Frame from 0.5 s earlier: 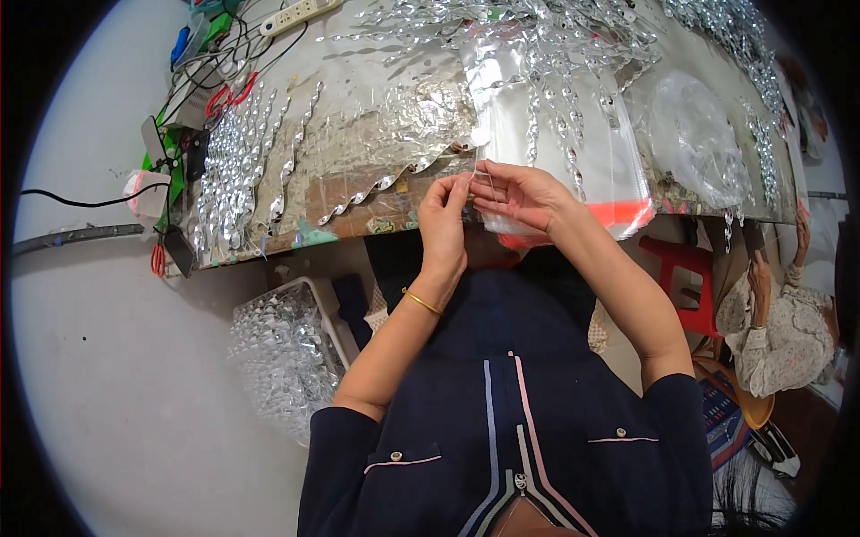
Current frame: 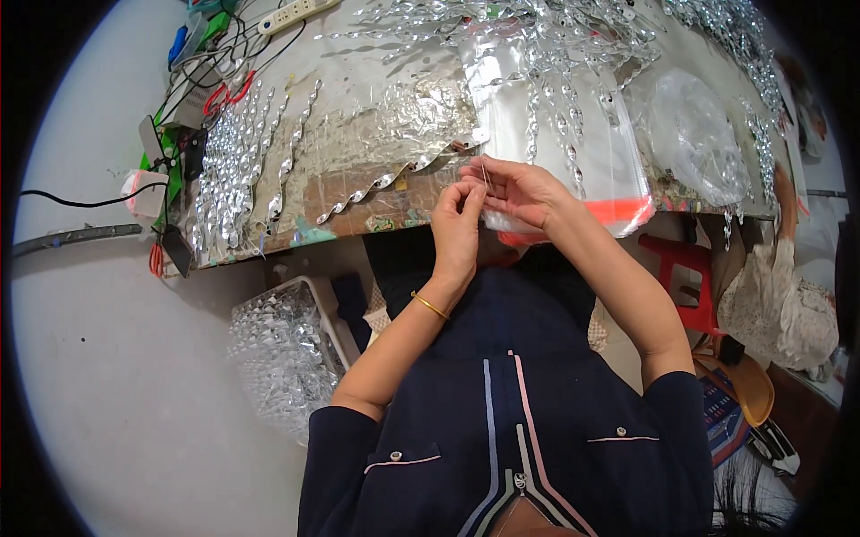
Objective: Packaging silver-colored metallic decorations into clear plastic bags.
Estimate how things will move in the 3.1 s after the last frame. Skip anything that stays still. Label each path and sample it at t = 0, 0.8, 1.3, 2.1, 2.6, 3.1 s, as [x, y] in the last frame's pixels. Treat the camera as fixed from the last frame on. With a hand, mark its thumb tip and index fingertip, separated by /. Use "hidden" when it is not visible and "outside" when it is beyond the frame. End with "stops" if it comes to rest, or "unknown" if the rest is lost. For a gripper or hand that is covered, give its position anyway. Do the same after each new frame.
twisted silver decoration with hanging thread: [394, 176] [409, 185] [407, 181] [409, 198] [464, 176] [472, 181]
left hand: [479, 187]/[484, 190] [513, 167]/[522, 156] [517, 161]/[514, 159] [498, 131]/[496, 134] [494, 123]/[494, 127] [496, 134]/[500, 134]
right hand: [485, 158]/[473, 163] [533, 155]/[523, 162] [544, 191]/[526, 190] [514, 140]/[492, 110] [512, 120]/[508, 118] [506, 137]/[500, 127]

